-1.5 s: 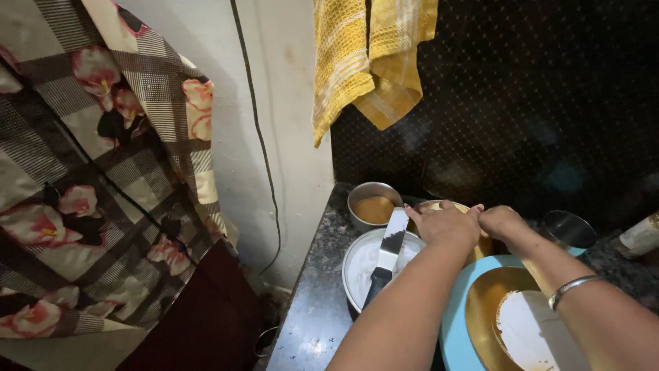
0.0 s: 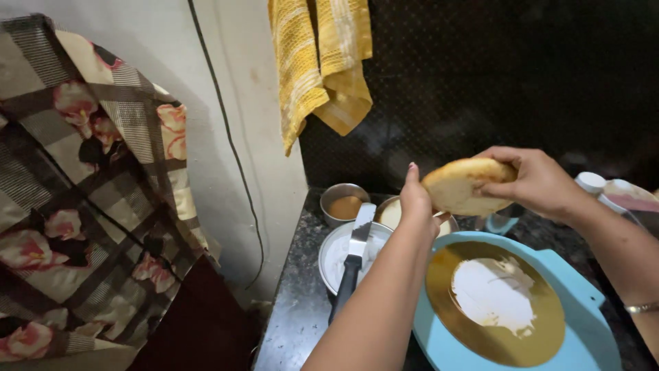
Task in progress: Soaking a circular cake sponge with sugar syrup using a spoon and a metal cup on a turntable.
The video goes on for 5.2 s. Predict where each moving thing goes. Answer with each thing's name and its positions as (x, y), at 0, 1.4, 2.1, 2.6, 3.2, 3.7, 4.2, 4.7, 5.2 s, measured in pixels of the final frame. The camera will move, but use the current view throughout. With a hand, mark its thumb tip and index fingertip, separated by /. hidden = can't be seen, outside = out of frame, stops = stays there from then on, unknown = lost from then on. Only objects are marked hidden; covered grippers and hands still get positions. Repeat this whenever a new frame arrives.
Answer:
round sponge cake layer: (468, 187) (499, 288) (497, 285) (490, 283) (490, 283) (503, 288) (515, 296) stops
left hand: (412, 164)/(437, 175) (454, 237)/(459, 244) (489, 259)/(471, 247) (491, 273)/(470, 252) (496, 277)/(470, 251) (512, 284)/(473, 255) (515, 287)/(476, 259) (510, 280)/(470, 254) (508, 279)/(471, 254)
right hand: (476, 191)/(469, 170) (553, 317)/(518, 295) (515, 282)/(523, 262) (505, 280)/(516, 260) (507, 282)/(519, 262) (521, 288)/(527, 263) (527, 292)/(534, 267) (519, 287)/(528, 264) (517, 285)/(526, 257)

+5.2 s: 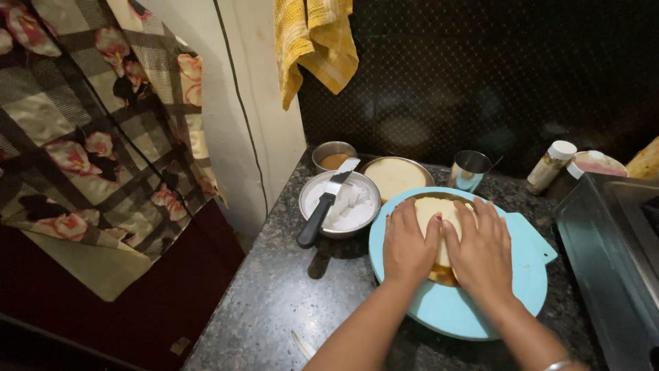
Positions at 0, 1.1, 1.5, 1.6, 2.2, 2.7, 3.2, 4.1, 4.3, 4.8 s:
left hand: (438, 218)/(413, 199) (430, 215)/(411, 202) (433, 217)/(411, 205) (434, 218)/(410, 204) (446, 225)/(411, 202) (435, 214)/(409, 197) (408, 200)/(392, 191) (396, 201)/(390, 191) (395, 203)/(389, 192) (399, 205)/(396, 193)
right hand: (446, 225)/(460, 203) (428, 235)/(421, 207) (425, 233)/(421, 207) (437, 224)/(435, 202) (459, 227)/(463, 209) (449, 231)/(461, 211) (425, 246)/(430, 215) (437, 243)/(446, 208) (427, 253)/(429, 216) (447, 239)/(449, 209)

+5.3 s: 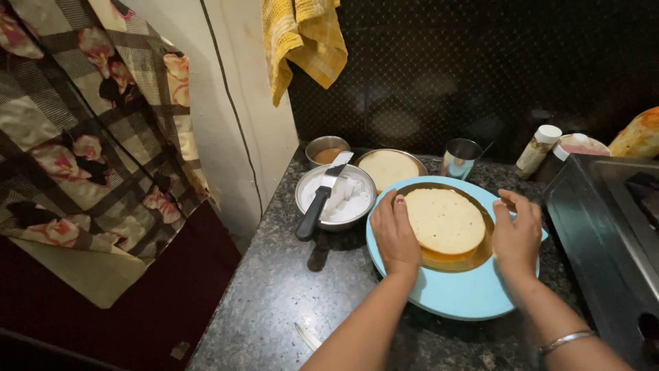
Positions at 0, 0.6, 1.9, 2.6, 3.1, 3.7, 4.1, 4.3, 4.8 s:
left hand: (400, 201)/(396, 192) (396, 188)/(402, 181) (391, 157)/(398, 166) (455, 81)/(457, 84) (472, 67)/(479, 64) (486, 59)/(490, 55) (525, 20)/(527, 19) (534, 3)/(534, 3) (513, 40)/(515, 38)
right hand: (499, 204)/(502, 194) (471, 215)/(481, 197) (471, 192)/(483, 178) (491, 93)/(483, 85) (508, 72)/(493, 70) (516, 69)/(496, 71) (551, 26)/(522, 40) (556, 18)/(527, 32) (534, 46)/(506, 59)

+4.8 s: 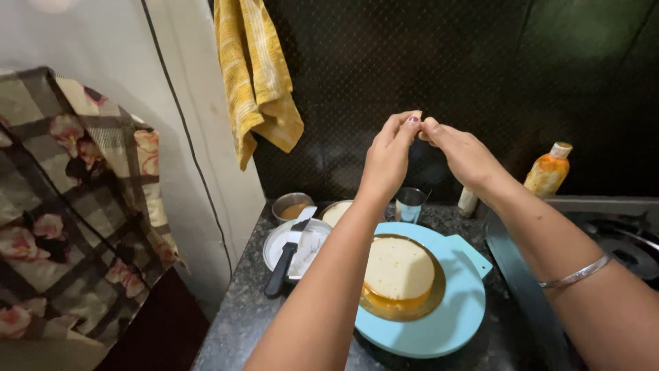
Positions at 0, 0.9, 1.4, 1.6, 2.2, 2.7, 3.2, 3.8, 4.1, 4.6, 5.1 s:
left hand: (413, 119)/(417, 115) (389, 252)/(384, 238) (374, 245)/(370, 234) (366, 242)/(363, 234) (379, 239)/(376, 234) (372, 240)/(370, 230) (371, 239)/(369, 232) (365, 238)/(366, 232) (355, 237)/(359, 242) (339, 224)/(349, 225) (336, 221)/(338, 232)
right hand: (432, 121)/(419, 127) (410, 255)/(418, 242) (406, 255)/(415, 240) (404, 251)/(414, 238) (414, 251)/(422, 238) (416, 256)/(419, 238) (418, 257)/(419, 239) (382, 275)/(382, 249) (418, 247)/(412, 240) (432, 237)/(426, 231) (427, 241)/(426, 232)

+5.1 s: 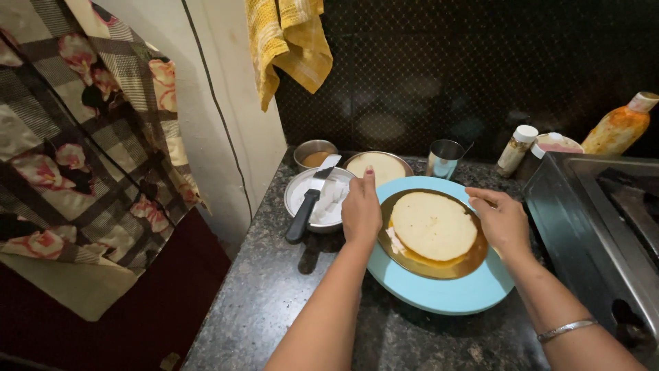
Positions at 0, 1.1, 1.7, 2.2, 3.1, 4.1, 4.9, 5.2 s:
left hand: (369, 171)/(368, 185) (382, 173)/(382, 187) (372, 171)/(367, 193) (404, 197)/(395, 187) (441, 247)/(410, 193) (434, 221)/(408, 188) (427, 197)/(407, 188) (429, 200)/(411, 188)
right hand: (473, 200)/(471, 190) (460, 207)/(458, 200) (461, 207)/(458, 200) (469, 207)/(460, 197) (478, 217)/(458, 204) (487, 208)/(477, 202) (462, 211)/(457, 207) (460, 211)/(457, 209)

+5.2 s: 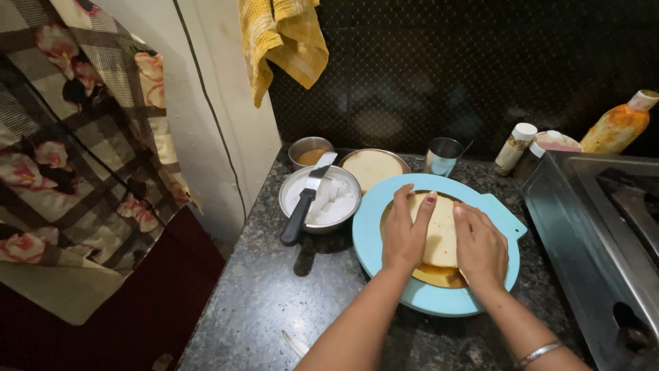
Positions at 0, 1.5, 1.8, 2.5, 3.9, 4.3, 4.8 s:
left hand: (430, 198)/(411, 185) (422, 211)/(399, 195) (431, 215)/(398, 194) (424, 213)/(398, 192) (419, 205)/(399, 185) (421, 212)/(410, 197) (418, 199)/(414, 192)
right hand: (461, 210)/(457, 207) (464, 218)/(471, 206) (467, 215)/(473, 207) (458, 213)/(467, 205) (457, 212)/(470, 202) (463, 220)/(469, 205) (422, 228)/(433, 195)

